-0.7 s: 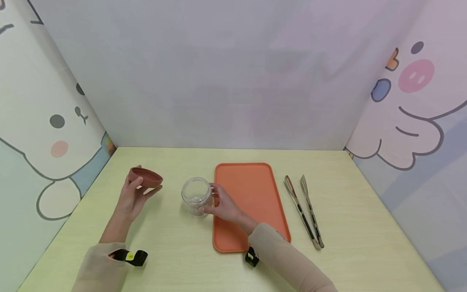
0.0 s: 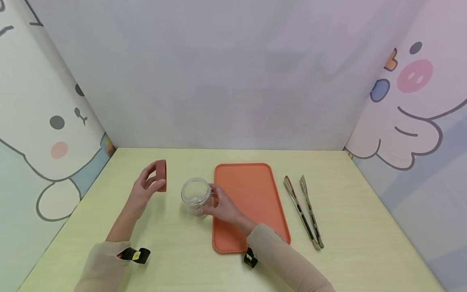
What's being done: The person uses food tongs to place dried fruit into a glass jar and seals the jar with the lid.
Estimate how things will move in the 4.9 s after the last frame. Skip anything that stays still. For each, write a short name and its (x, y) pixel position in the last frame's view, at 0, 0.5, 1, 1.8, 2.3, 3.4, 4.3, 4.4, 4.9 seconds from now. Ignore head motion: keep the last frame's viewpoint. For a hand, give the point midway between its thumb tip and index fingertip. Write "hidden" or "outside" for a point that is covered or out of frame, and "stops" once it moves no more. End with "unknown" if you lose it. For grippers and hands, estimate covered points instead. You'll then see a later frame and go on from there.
reddish-brown jar lid: (161, 175) (172, 176) (172, 177) (170, 178) (174, 179) (196, 192) (204, 197) stops
clear glass jar: (197, 198) (197, 198) (197, 198) (202, 195) (212, 195) (216, 197) (219, 200) stops
left hand: (157, 172) (168, 175) (168, 176) (166, 176) (170, 177) (194, 191) (202, 194) stops
right hand: (201, 199) (199, 199) (197, 199) (202, 197) (214, 197) (217, 200) stops

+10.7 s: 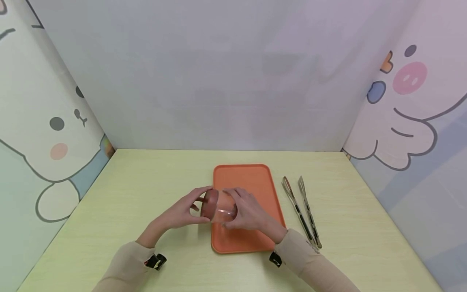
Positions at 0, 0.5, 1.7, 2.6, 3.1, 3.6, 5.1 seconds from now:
reddish-brown jar lid: (209, 204) (210, 204) (209, 205) (213, 201) (214, 197) (215, 196) hidden

